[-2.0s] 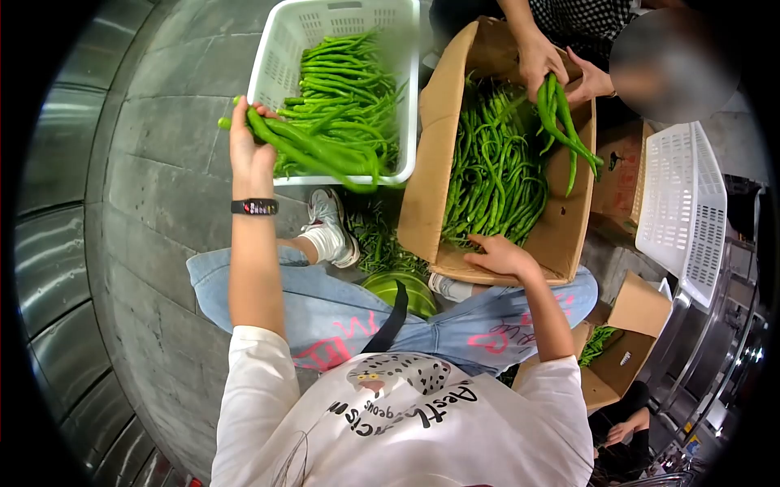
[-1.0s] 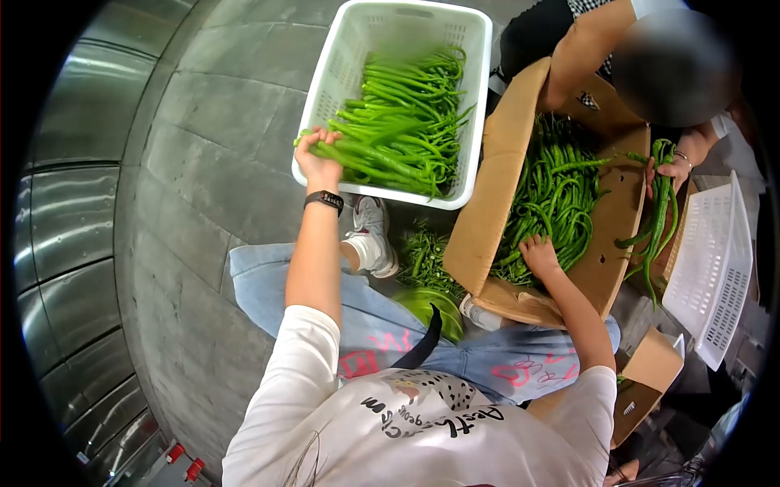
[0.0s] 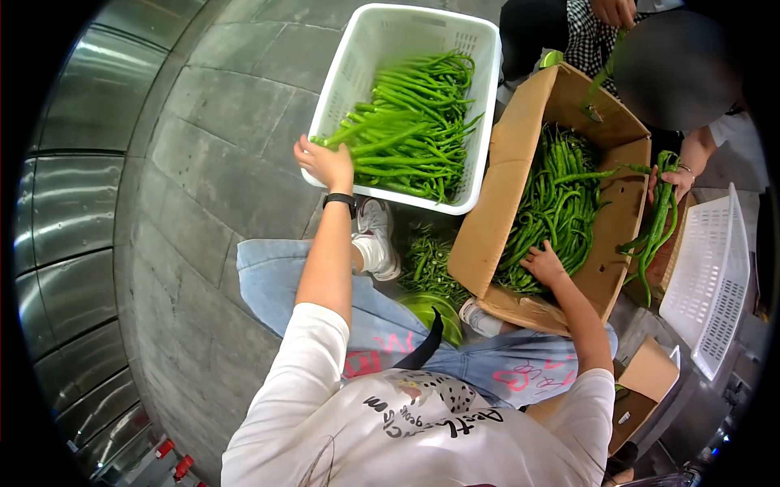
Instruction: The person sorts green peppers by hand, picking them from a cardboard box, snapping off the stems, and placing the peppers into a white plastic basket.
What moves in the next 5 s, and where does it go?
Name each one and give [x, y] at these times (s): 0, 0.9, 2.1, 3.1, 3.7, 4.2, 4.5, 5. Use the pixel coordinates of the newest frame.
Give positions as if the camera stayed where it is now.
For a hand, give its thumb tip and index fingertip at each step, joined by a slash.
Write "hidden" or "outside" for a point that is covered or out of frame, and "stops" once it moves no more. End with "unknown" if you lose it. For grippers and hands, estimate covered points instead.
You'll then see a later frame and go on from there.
small bunch of green peppers: hidden [570, 294] [607, 286] [646, 301] [512, 251] [469, 251] [482, 244] [482, 240]
left hand: [340, 145]/[302, 138] [390, 125]/[388, 121] [350, 76]/[359, 76] [500, 204]/[511, 200] [525, 294]/[540, 235] [477, 297]/[497, 274] [489, 269]/[494, 250] [485, 264]/[499, 241]
right hand: [532, 268]/[526, 263] [568, 292]/[562, 284] [592, 295]/[587, 283] [645, 307]/[655, 286] [538, 231]/[527, 201] [514, 242]/[507, 232] [507, 249]/[507, 228] [509, 252]/[513, 236]

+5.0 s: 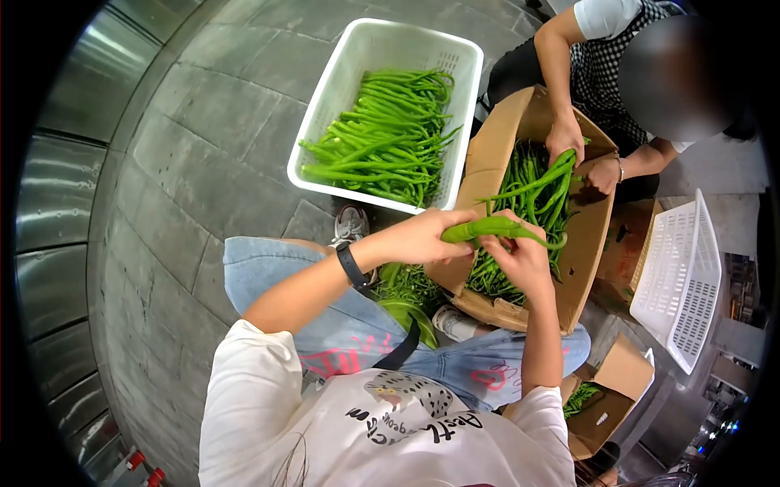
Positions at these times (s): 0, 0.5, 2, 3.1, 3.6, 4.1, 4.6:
small bunch of green peppers: [463, 233] [450, 225] [463, 242] [452, 220] [386, 168] [401, 88] hidden
left hand: [466, 253]/[478, 233] [468, 245]/[479, 230] [486, 253]/[483, 256] [470, 210]/[472, 233] [379, 120]/[398, 111] [364, 65]/[375, 71] [353, 76]/[357, 85]
right hand: [487, 243]/[491, 228] [530, 214]/[521, 216] [561, 219]/[546, 229] [574, 234]/[560, 240] [486, 255]/[493, 235] [534, 276]/[538, 267] [539, 272]/[543, 266]

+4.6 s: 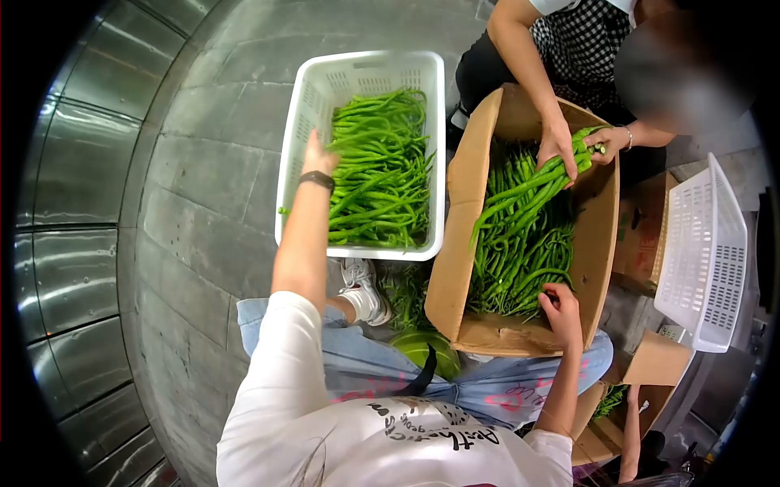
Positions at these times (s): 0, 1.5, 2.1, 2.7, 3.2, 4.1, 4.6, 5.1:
bunch of green peppers: hidden [503, 287] [542, 304] [440, 302] [404, 305] [416, 327] [411, 310] [420, 316]
left hand: [312, 127]/[322, 133] [389, 291]/[394, 266] [459, 321]/[466, 275] [406, 271]/[415, 242] [428, 333]/[441, 279] [425, 355]/[467, 306] [434, 322]/[446, 289] [440, 330]/[450, 291]
right hand: [542, 296]/[546, 288] [502, 286]/[496, 285] [524, 298]/[540, 275] [413, 304]/[420, 257] [397, 285]/[426, 238] [469, 271]/[466, 286] [482, 299]/[480, 283] [507, 289]/[496, 300]

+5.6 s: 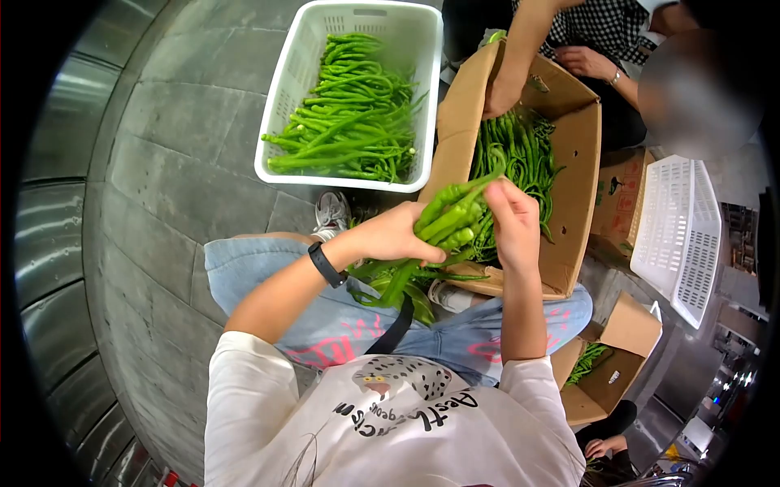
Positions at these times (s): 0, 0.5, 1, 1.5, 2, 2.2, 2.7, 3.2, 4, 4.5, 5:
bunch of green peppers: [433, 231] [429, 235] [429, 236] [435, 244] [426, 255] [408, 207] [346, 150] [314, 145] [268, 128] [424, 228] [374, 167]
single long green pepper: hidden hidden hidden hidden hidden hidden hidden [422, 194] [461, 194] [443, 238] hidden
left hand: [440, 262]/[455, 236] [443, 255]/[454, 229] [443, 243]/[457, 210] [445, 254]/[462, 215] [443, 271]/[462, 244] [431, 214]/[442, 187] [326, 103]/[328, 109] [263, 104]/[292, 79] [265, 105]/[284, 80] [450, 248]/[460, 220] [377, 128]/[391, 123]
right hand: [501, 185]/[484, 191] [479, 213]/[482, 201] [487, 220]/[486, 219] [487, 221]/[486, 199] [515, 184]/[502, 228] [527, 188]/[522, 221] [450, 255]/[442, 234] [405, 264]/[396, 258] [510, 226]/[510, 204] [467, 223]/[474, 226] [521, 219]/[524, 210]

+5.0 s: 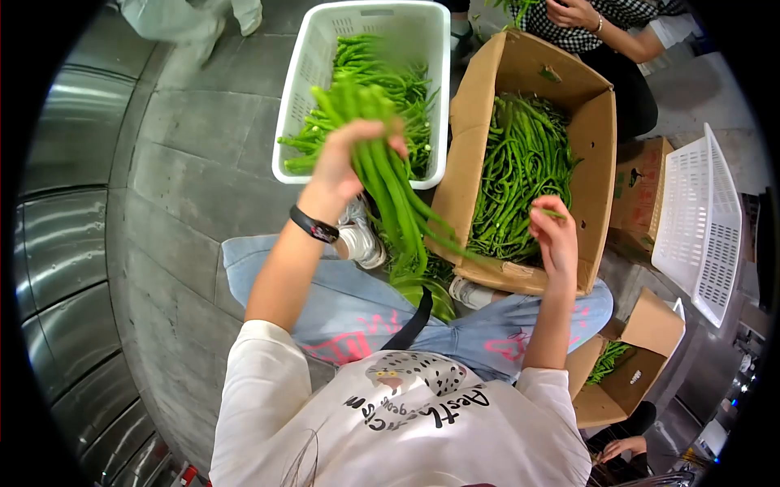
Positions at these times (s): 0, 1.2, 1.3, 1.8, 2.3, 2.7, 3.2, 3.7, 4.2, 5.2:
bunch of green peppers: [380, 164] [407, 121] [407, 121] [407, 121] [407, 121] hidden hidden hidden hidden hidden
bunch of green peppers: hidden hidden hidden hidden [503, 217] [524, 228] [556, 225] [574, 227] [600, 235] [462, 206]
left hand: [379, 126]/[394, 120] [374, 94]/[381, 94] [411, 153]/[414, 146] [406, 179]/[407, 157] [394, 187]/[394, 165] [396, 192]/[397, 169] [402, 186]/[407, 164] [512, 201]/[526, 163] [559, 233]/[578, 177] [475, 235]/[499, 191]
right hand: [534, 212]/[537, 203] [519, 252]/[520, 241] [529, 238]/[529, 224] [503, 218]/[490, 211] [507, 216]/[498, 209] [536, 227]/[520, 212] [553, 226]/[559, 210] [563, 247]/[567, 217] [586, 241]/[598, 215] [555, 170]/[534, 189]

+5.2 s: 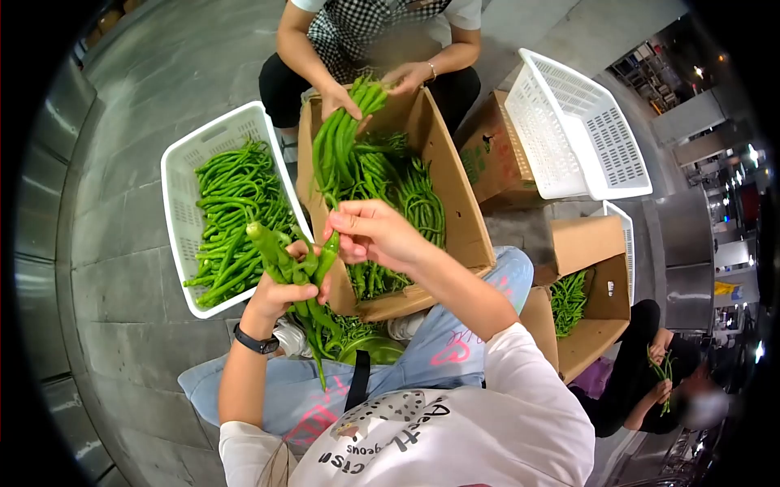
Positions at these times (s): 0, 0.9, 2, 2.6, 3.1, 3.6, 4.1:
bunch of green peppers: [296, 278] [314, 280] [354, 285] [327, 286] [265, 321] [162, 309] [173, 287]
left hand: [315, 292]/[320, 249] [331, 280]/[344, 251] [373, 288]/[364, 254] [337, 279]/[343, 256] [271, 347]/[272, 307] [111, 282]/[116, 261] [137, 259]/[141, 250]
right hand: [334, 214]/[330, 236] [358, 202]/[352, 223] [407, 235]/[393, 249] [441, 242]/[430, 254] [291, 258]/[292, 262] [330, 338]/[323, 329] outside

